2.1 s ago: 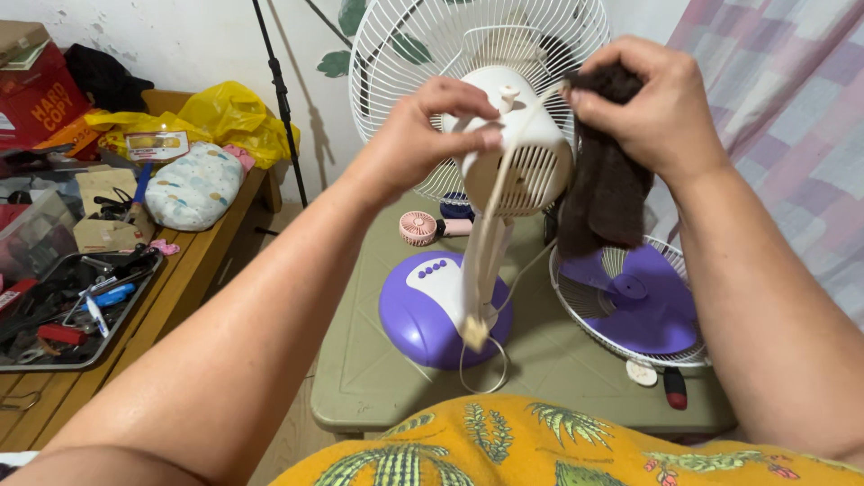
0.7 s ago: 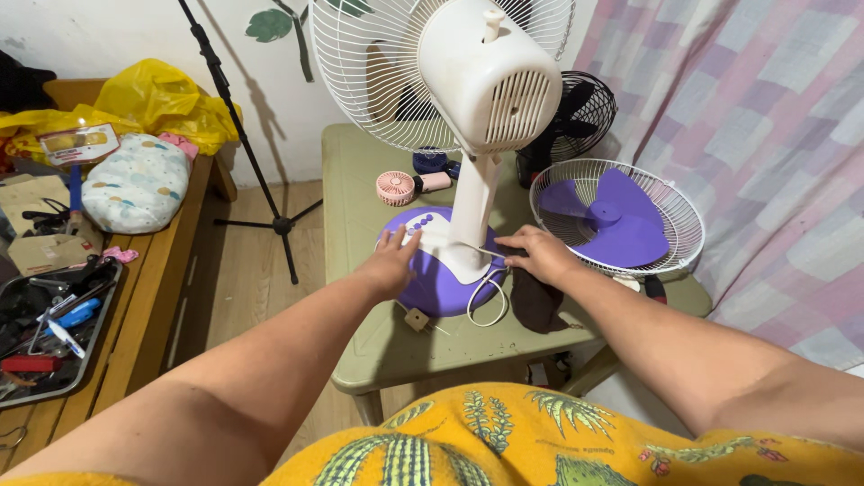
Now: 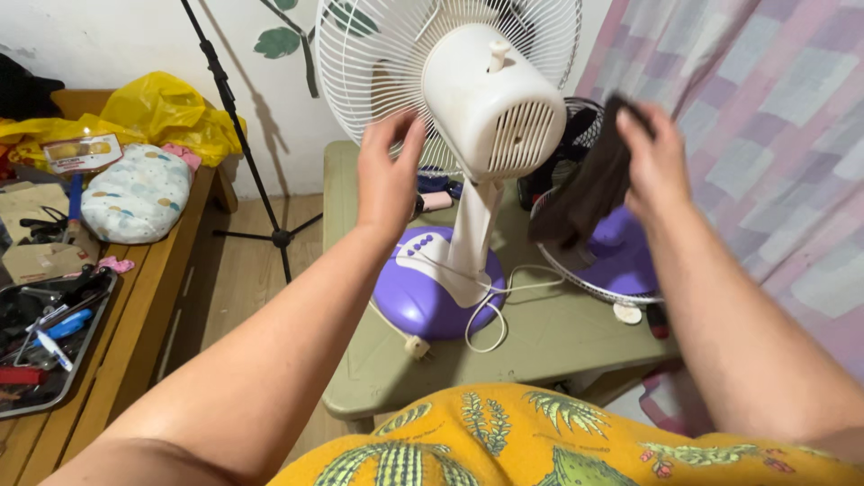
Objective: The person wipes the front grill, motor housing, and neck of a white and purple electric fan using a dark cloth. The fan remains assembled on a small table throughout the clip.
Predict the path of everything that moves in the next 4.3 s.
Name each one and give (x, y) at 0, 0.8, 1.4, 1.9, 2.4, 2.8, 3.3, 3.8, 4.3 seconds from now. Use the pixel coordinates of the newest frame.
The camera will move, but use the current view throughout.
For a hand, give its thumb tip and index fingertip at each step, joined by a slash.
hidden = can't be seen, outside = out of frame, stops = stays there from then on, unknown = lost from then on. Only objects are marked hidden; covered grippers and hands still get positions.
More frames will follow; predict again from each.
dark brown cloth: (591, 182) (556, 87) (532, 43) (553, 120) (558, 82) (561, 68) (566, 61) (520, 26) (542, 92)
white and purple electric fan: (490, 128) (474, 126) stops
left hand: (424, 128)/(415, 117) (503, 99)/(464, 57) stops
right hand: (618, 120)/(618, 110) (535, 13)/outside (516, 44)/(531, 29) (526, 29)/(537, 17) (545, 0)/outside outside outside (507, 31)/(511, 14) (516, 18)/outside

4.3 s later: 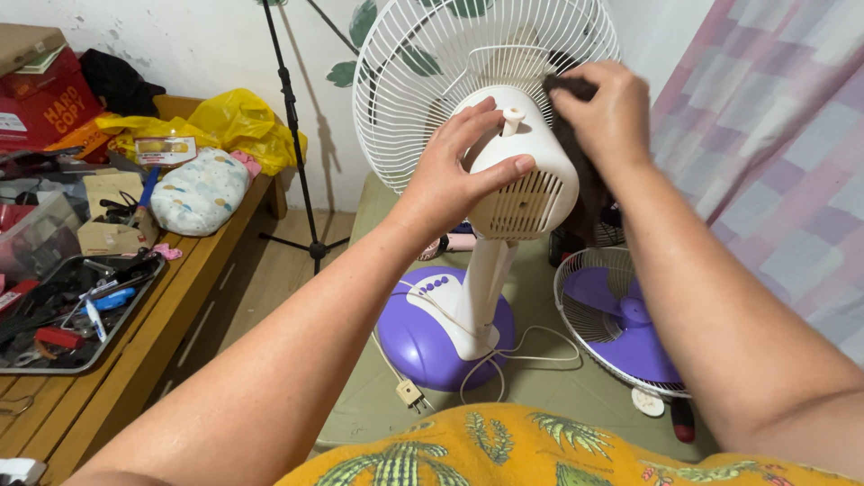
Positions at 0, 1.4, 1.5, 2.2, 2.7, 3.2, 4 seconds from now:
dark brown cloth: (581, 162) (583, 114) (576, 129) (568, 89) (574, 162) (578, 143) (586, 109)
right hand: (564, 90)/(573, 72) (580, 24)/(592, 0) (560, 44)/(570, 25) (543, 89)/(555, 75) (530, 82)/(539, 69) unknown

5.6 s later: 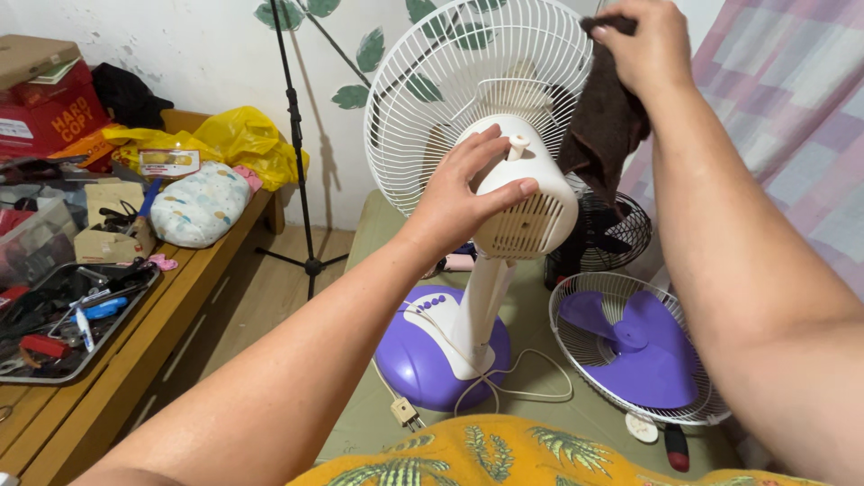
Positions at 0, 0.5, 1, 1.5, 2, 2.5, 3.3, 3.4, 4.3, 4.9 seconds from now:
dark brown cloth: (605, 119) (609, 165) (630, 162) (628, 157) (596, 176) (604, 180) (609, 190) (613, 185) (612, 175) (613, 168)
right hand: (599, 35)/(604, 12) (617, 93)/(620, 83) (625, 82)/(631, 67) (626, 71)/(633, 54) (590, 102)/(595, 86) (623, 103)/(633, 97) (626, 118)/(634, 111) (626, 112)/(633, 104) (624, 100)/(634, 96) (634, 87)/(642, 85)

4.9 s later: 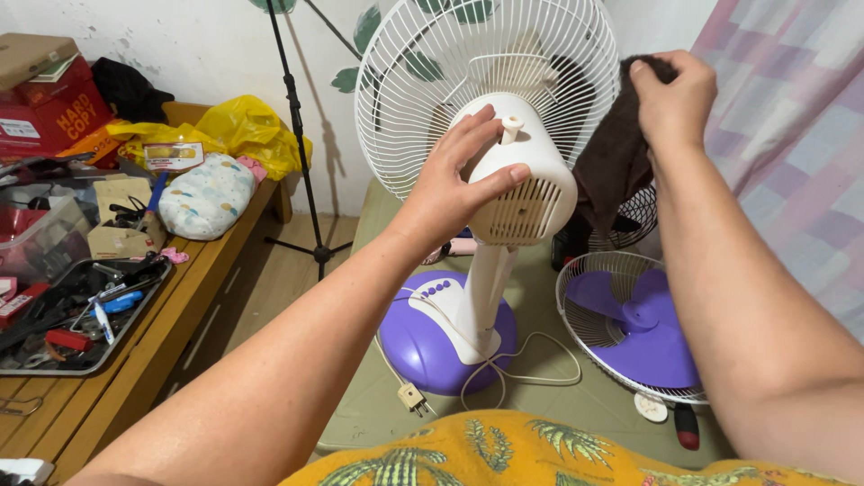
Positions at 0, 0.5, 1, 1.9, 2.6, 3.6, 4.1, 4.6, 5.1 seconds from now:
dark brown cloth: (613, 151) (565, 234) (559, 244) (552, 250) (580, 229) (573, 236) (576, 225) (539, 268) (535, 269)
right hand: (633, 65)/(641, 63) (575, 137)/(588, 128) (565, 137)/(575, 130) (569, 147)/(581, 140) (601, 154)/(612, 150) (595, 162)/(601, 154) (592, 158)/(596, 155) (563, 199)/(564, 197) (550, 175)/(543, 179)

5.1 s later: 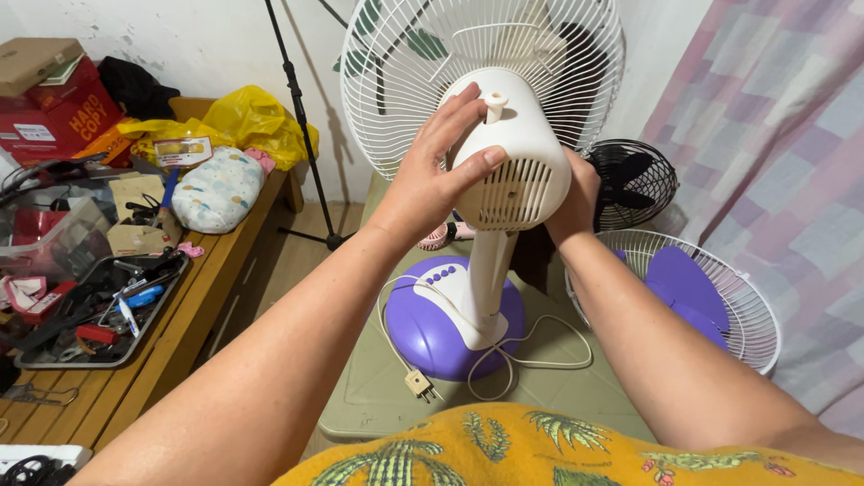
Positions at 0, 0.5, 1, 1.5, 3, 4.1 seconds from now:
dark brown cloth: (535, 254) (538, 248) (566, 234) (542, 255) (585, 215) (581, 208)
right hand: (545, 155)/(539, 159) (543, 149)/(553, 143) (594, 157)/(601, 155) (568, 164)/(579, 155) (613, 128)/(623, 126) (612, 120)/(622, 118)

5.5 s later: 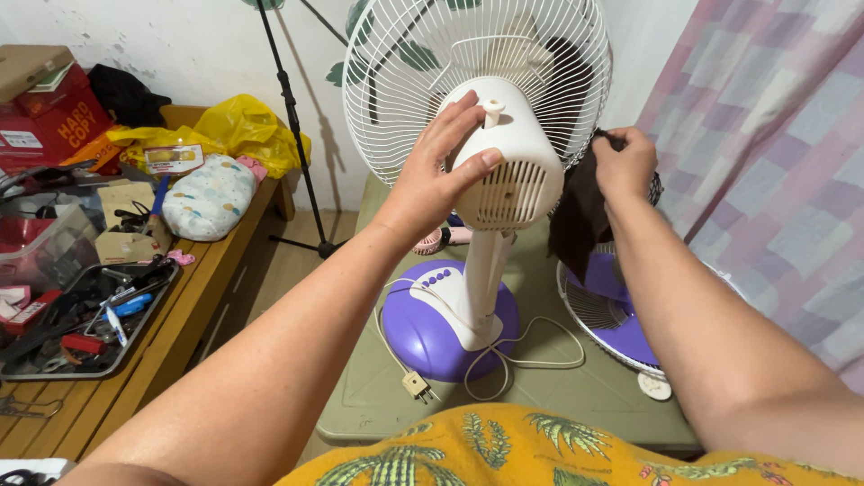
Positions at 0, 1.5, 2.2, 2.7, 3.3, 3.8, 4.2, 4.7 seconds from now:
dark brown cloth: (576, 213) (526, 265) (540, 245) (531, 258) (502, 254) (534, 283) (507, 260) (500, 275)
white and purple electric fan: (497, 170) (486, 169) (450, 168) (443, 162) (444, 159) (452, 162) stops
left hand: (496, 159)/(484, 113) (495, 226)/(440, 179) (479, 260)/(458, 230) (459, 253)/(452, 222) (463, 240)/(446, 208) (466, 248)/(451, 218) stops
right hand: (597, 140)/(606, 139) (527, 195)/(533, 189) (553, 186)/(559, 179) (547, 202)/(555, 195) (492, 171)/(505, 170) (523, 209)/(531, 198) (507, 181)/(516, 176) (523, 223)/(519, 227)

